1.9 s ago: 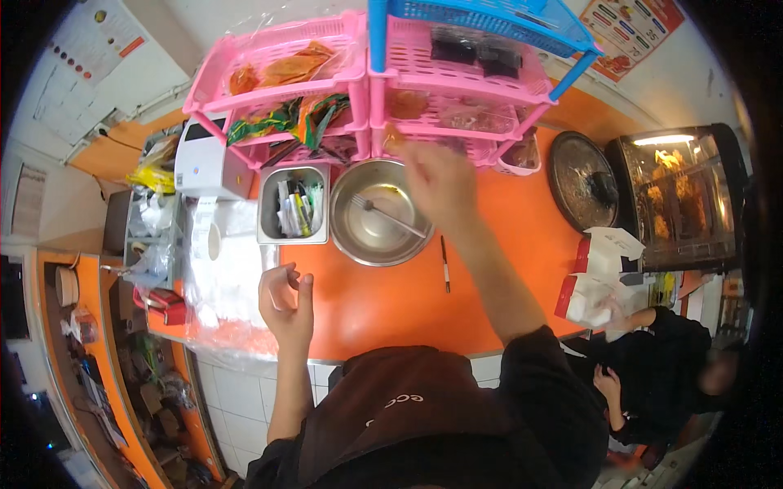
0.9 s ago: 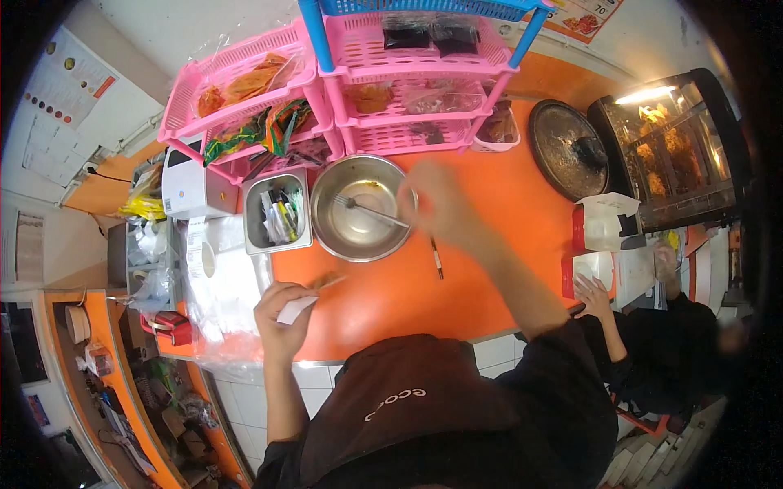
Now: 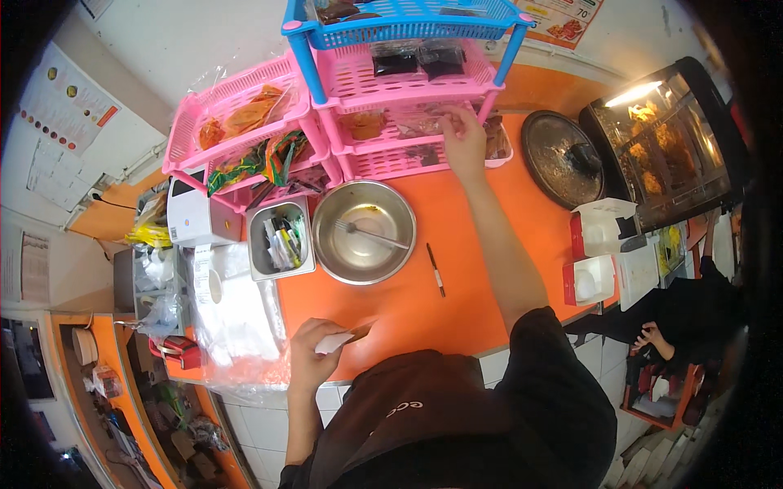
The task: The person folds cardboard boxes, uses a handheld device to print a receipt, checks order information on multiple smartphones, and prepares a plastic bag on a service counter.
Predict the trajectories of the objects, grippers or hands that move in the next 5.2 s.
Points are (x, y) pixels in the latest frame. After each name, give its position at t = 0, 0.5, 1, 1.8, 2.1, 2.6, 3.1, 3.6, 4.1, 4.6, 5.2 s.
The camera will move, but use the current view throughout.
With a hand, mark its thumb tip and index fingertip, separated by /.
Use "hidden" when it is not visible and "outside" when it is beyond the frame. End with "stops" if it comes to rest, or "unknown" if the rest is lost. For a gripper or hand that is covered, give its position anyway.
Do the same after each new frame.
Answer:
white paper receipt: (332, 344) (337, 349) (362, 350) (482, 335) (508, 330) (521, 327) (483, 344) (385, 358) (265, 366) (258, 320) (234, 300)
yellow sauce packet: (358, 333) (364, 336) (376, 341) (470, 325) (490, 318) (600, 257) (592, 224) stops
clear packet of reddish seasoning: (436, 122) (469, 186) (453, 321) (587, 273) (582, 266) (582, 266) (582, 266) hidden hidden hidden hidden
left hand: (341, 343)/(341, 330) (347, 345)/(348, 334) (373, 345)/(374, 339) (490, 329)/(493, 324) (515, 326)/(519, 320) (540, 340)/(536, 305) (506, 350)/(494, 320) (404, 362)/(383, 333) (224, 345)/(236, 329) (238, 302)/(254, 290) (227, 290)/(241, 279)
right hand: (441, 121)/(447, 109) (489, 172)/(482, 168) (452, 316)/(455, 317) (590, 293)/(588, 287) (577, 311)/(580, 297) (640, 253)/(640, 249) (629, 192)/(626, 182) (453, 298)/(447, 294) (290, 345)/(291, 339) (294, 350)/(300, 357) (428, 149)/(436, 136)

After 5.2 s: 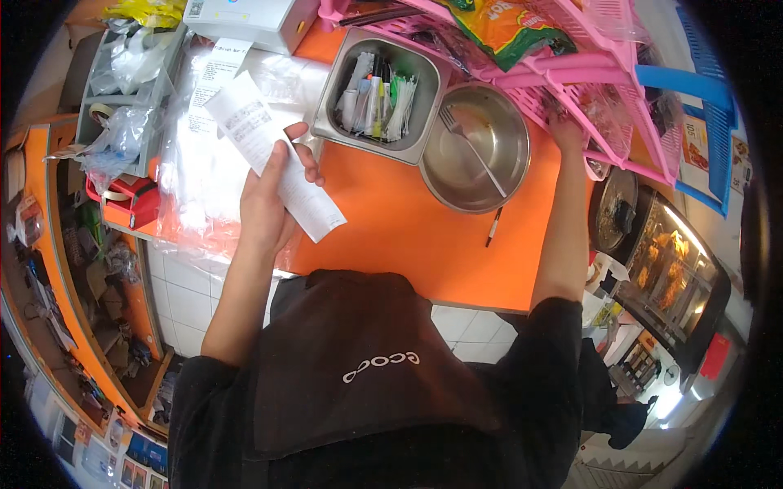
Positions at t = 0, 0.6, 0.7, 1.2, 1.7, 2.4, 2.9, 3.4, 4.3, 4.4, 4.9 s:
white paper receipt: (276, 159) (313, 192) (322, 206) (417, 261) (465, 292) (404, 301) (342, 241) (367, 237) (362, 232) stops
black and white pen: (494, 226) (494, 226) (494, 226) (494, 226) (494, 226) (494, 226) (473, 230) (383, 261) (379, 277) (377, 276) (383, 265)
small clear packet of dark seasoning: hidden (568, 143) (569, 186) (578, 295) (579, 298) hidden hidden hidden hidden hidden hidden
left hand: (274, 142)/(300, 126) (316, 176)/(330, 161) (326, 189)/(339, 172) (432, 246)/(433, 224) (477, 283)/(473, 259) (413, 295)/(416, 270) (344, 236)/(361, 224) (360, 220)/(362, 195) (353, 269)/(357, 232) stops
right hand: (548, 105)/(560, 100) (565, 162)/(566, 158) (565, 206)/(566, 203) (584, 309)/(577, 313) (623, 324)/(616, 315) (559, 264)/(549, 265) (467, 233)/(469, 216) (366, 257)/(379, 252) (366, 262)/(373, 260) (367, 262)/(372, 260) (369, 254)/(373, 255)

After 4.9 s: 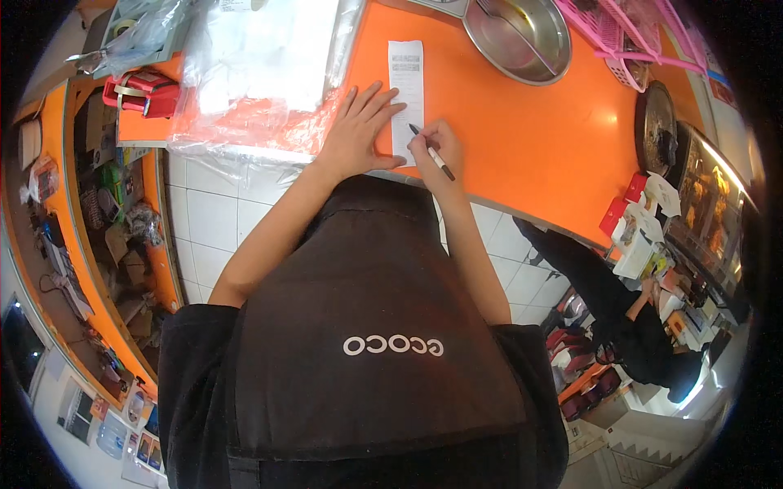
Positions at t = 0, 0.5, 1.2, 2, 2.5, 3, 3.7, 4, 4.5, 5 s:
white paper receipt: (407, 103) (407, 103) (407, 103) (407, 103) (407, 103) (407, 103) (407, 103) (407, 103) (423, 70) (417, 70)
black and white pen: (432, 152) (435, 157) (436, 164) (438, 164) (440, 165) (444, 171) (458, 154) (471, 107) stops
left hand: (398, 156)/(402, 105) (397, 157)/(402, 104) (397, 155)/(403, 104) (397, 154)/(403, 104) (397, 154)/(403, 104) (397, 157)/(403, 103) (398, 158)/(398, 96) (407, 158)/(400, 95) (278, 101)/(271, 89) (242, 92)/(238, 90)
right hand: (415, 138)/(420, 138) (418, 142)/(423, 141) (416, 149)/(422, 150) (418, 149)/(423, 151) (418, 150)/(424, 151) (425, 155)/(428, 154) (438, 140)/(443, 141) (497, 130)/(498, 112) (419, 110)/(418, 85) (249, 100)/(242, 90)

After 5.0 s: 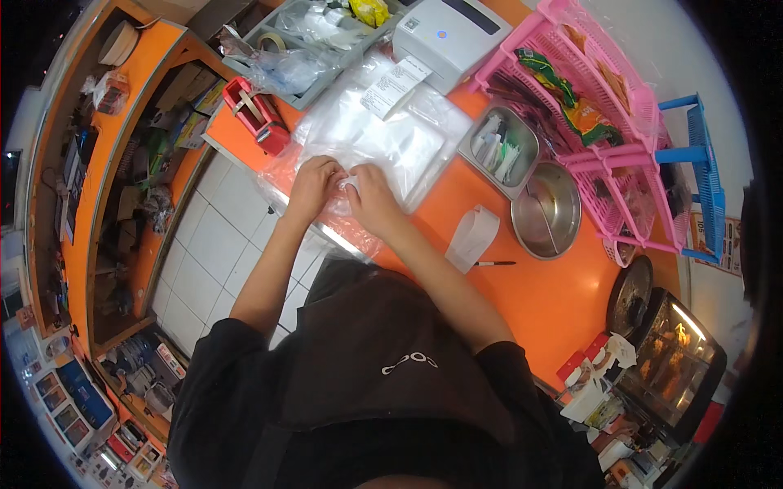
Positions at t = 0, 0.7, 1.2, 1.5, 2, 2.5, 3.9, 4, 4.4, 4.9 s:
clear plastic bag: (361, 165) (373, 248) (506, 305) (497, 280) (441, 253) (350, 228) (309, 244) (306, 242) (274, 233) (310, 241)
left hand: (337, 178)/(334, 174) (343, 186)/(349, 163) (408, 260)/(430, 263) (407, 289)/(433, 295) (355, 210)/(374, 213) (297, 227)/(295, 215) (235, 217)/(247, 209) (233, 217)/(250, 207) (204, 224)/(222, 212) (291, 243)/(281, 227)
right hand: (345, 191)/(343, 180) (459, 228)/(442, 194) (600, 291)/(583, 254) (593, 318)/(585, 284) (546, 280)/(535, 254) (406, 254)/(419, 230) (377, 259)/(381, 270) (371, 258)/(369, 253) (367, 190)/(391, 140) (309, 256)/(303, 225)

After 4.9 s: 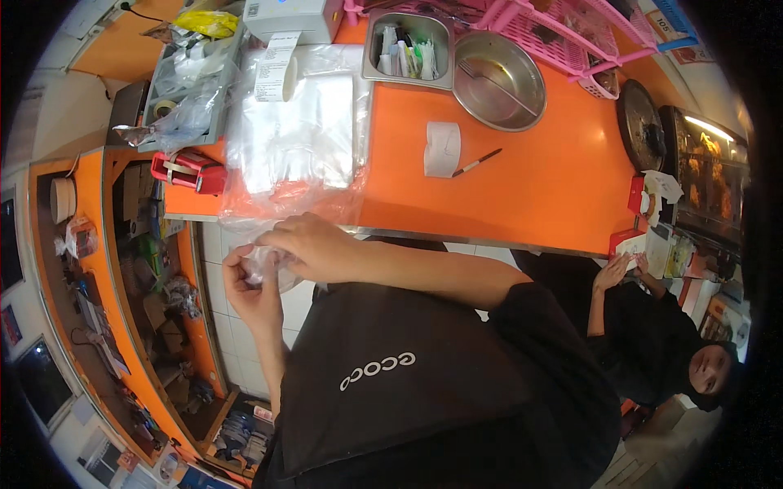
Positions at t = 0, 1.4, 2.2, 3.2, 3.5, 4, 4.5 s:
clear plastic bag: (275, 244) (304, 231) (304, 239) (265, 190) (290, 167) (285, 160) (289, 161)
left hand: (259, 257)/(242, 248) (260, 248)/(254, 222) (258, 247)/(254, 244) (222, 243)/(217, 251) (292, 226)/(261, 217) (278, 215)/(248, 206) (259, 197)/(240, 165)
right hand: (283, 258)/(259, 235) (333, 243)/(341, 234) (340, 231)/(330, 221) (436, 157)/(454, 133) (463, 158)/(479, 143) (520, 178)/(551, 171) (489, 183)/(503, 167)

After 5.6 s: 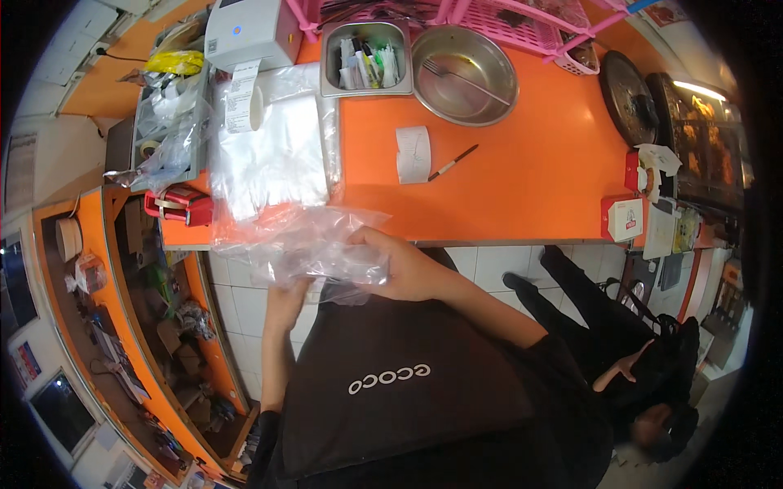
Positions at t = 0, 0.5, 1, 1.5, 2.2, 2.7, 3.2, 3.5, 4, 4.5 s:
clear plastic bag: (316, 251) (408, 245) (531, 254) (579, 203) (582, 183) (546, 184) (548, 182) (562, 181) stops
red and white takeout box: (623, 219) (623, 219) (623, 219) (623, 219) (623, 219) (623, 219) (625, 216) (619, 216) (602, 215) (584, 198)
left hand: (306, 275)/(296, 255) (280, 241)/(302, 210) (386, 182)/(413, 188) (528, 201)/(539, 173) (537, 187)/(562, 138) (531, 196)/(542, 172) (534, 199)/(532, 167) (569, 221)/(567, 191) (537, 224)/(539, 200) (514, 212)/(534, 189)
right hand: (361, 268)/(353, 250) (493, 236)/(481, 227) (613, 254)/(602, 260) (618, 209)/(621, 199) (581, 208)/(590, 179) (551, 197)/(549, 165) (622, 223)/(623, 208) (623, 222)/(625, 213) (604, 211)/(621, 204) (594, 203)/(613, 190)

